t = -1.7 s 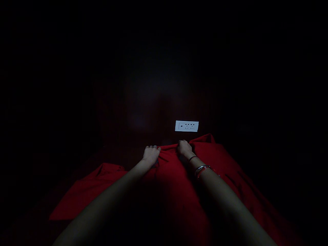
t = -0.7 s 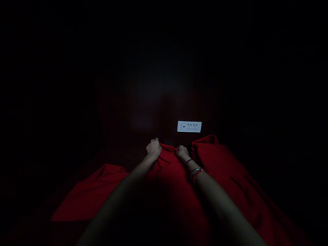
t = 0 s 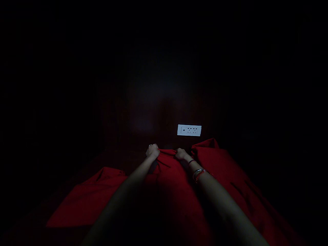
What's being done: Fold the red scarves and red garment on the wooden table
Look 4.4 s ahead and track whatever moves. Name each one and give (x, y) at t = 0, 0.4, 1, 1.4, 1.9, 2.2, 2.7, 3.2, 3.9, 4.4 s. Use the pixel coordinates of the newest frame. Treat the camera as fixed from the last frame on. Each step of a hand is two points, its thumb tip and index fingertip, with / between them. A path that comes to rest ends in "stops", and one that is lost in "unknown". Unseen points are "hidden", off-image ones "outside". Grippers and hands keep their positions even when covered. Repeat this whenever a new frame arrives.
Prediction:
red fringed scarf-like garment: (173, 188) (173, 188) (173, 188) (173, 189) (173, 189) (173, 189) (173, 189) (172, 188) (173, 189) (169, 211)
left hand: (157, 151)/(159, 150) (160, 149)/(162, 148) (157, 150)/(159, 147) (158, 158)/(160, 153) (160, 155)/(158, 150) (160, 160)/(160, 158) (161, 155)/(159, 154) (159, 150)/(160, 150) (161, 149)/(156, 148) (132, 174)/(131, 171)

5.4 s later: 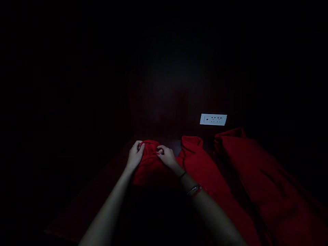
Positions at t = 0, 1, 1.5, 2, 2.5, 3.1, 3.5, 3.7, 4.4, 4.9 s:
red fringed scarf-like garment: (191, 175) (195, 174) (188, 174) (188, 175) (188, 176) (192, 179) (197, 180) stops
left hand: (143, 144)/(144, 145) (144, 156)/(143, 156) (132, 151)/(131, 153) (145, 155)/(142, 155) (106, 124)/(100, 124) (168, 169)/(163, 161) (167, 169)/(163, 161) (175, 154)/(174, 154) (178, 157)/(179, 156) (174, 151)/(177, 150)
right hand: (156, 153)/(156, 148) (157, 157)/(156, 152) (168, 149)/(166, 149) (162, 147)/(161, 148) (168, 147)/(166, 144) (184, 139)/(182, 140) (196, 141)/(194, 142) (203, 142)/(200, 143) (190, 138)/(189, 138) (189, 139)/(185, 137)

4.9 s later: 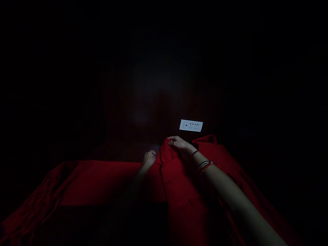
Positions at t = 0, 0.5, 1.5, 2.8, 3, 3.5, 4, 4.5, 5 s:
red fringed scarf-like garment: (174, 186) (174, 186) (173, 181) (171, 179) (171, 179) (171, 179) (173, 184) (174, 187) (173, 184)
left hand: (153, 157)/(156, 156) (162, 160)/(163, 155) (164, 144)/(166, 144) (160, 143)/(161, 145) (161, 143)/(162, 145) (161, 144)/(162, 145) (145, 155)/(150, 149) (127, 172)/(127, 166) (144, 159)/(145, 157)
right hand: (169, 144)/(165, 142) (171, 141)/(166, 138) (178, 150)/(173, 148) (175, 146)/(174, 143) (170, 145)/(169, 143) (179, 147)/(177, 146) (179, 145)/(177, 146) (147, 185)/(147, 180) (167, 144)/(165, 146)

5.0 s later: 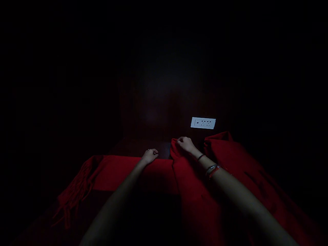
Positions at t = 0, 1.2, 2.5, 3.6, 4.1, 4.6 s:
red fringed scarf-like garment: (186, 180) (185, 181) (177, 185) (196, 187) (198, 186) (198, 185)
left hand: (157, 155)/(158, 154) (153, 156)/(154, 150) (114, 157)/(111, 158) (154, 161)/(155, 158) (181, 170)/(178, 155) (184, 185)/(184, 167)
right hand: (178, 142)/(176, 143) (177, 141)/(175, 143) (139, 160)/(137, 163) (212, 130)/(210, 131) (252, 114)/(245, 116) unknown

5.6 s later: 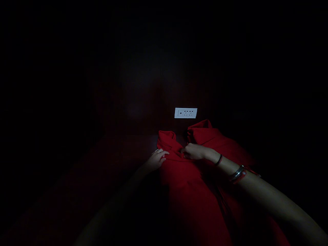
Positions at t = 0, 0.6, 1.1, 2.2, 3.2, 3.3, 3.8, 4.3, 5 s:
red fringed scarf-like garment: (181, 175) (181, 177) (181, 178) (182, 175) (186, 183) stops
left hand: (165, 158)/(169, 154) (163, 163)/(168, 160) (161, 164)/(163, 154) (167, 162)/(164, 150) (166, 174)/(169, 172) (165, 171)/(168, 169) (164, 167)/(166, 165) (169, 180)/(171, 182) (172, 177)/(168, 161)
right hand: (186, 156)/(183, 158) (187, 164)/(184, 165) unknown

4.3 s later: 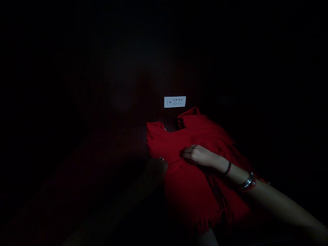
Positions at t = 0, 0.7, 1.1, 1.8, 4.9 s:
red fringed scarf-like garment: (179, 169) (179, 168) (176, 168) (167, 163) (164, 148)
left hand: (162, 166)/(164, 167) (165, 163)/(161, 149) (155, 149)/(145, 139) (142, 152)/(141, 141) (130, 129)/(134, 131)
right hand: (186, 157)/(182, 157) (172, 155)/(174, 142) (165, 153)/(171, 140) (197, 132)/(192, 126) (153, 115)/(155, 106)

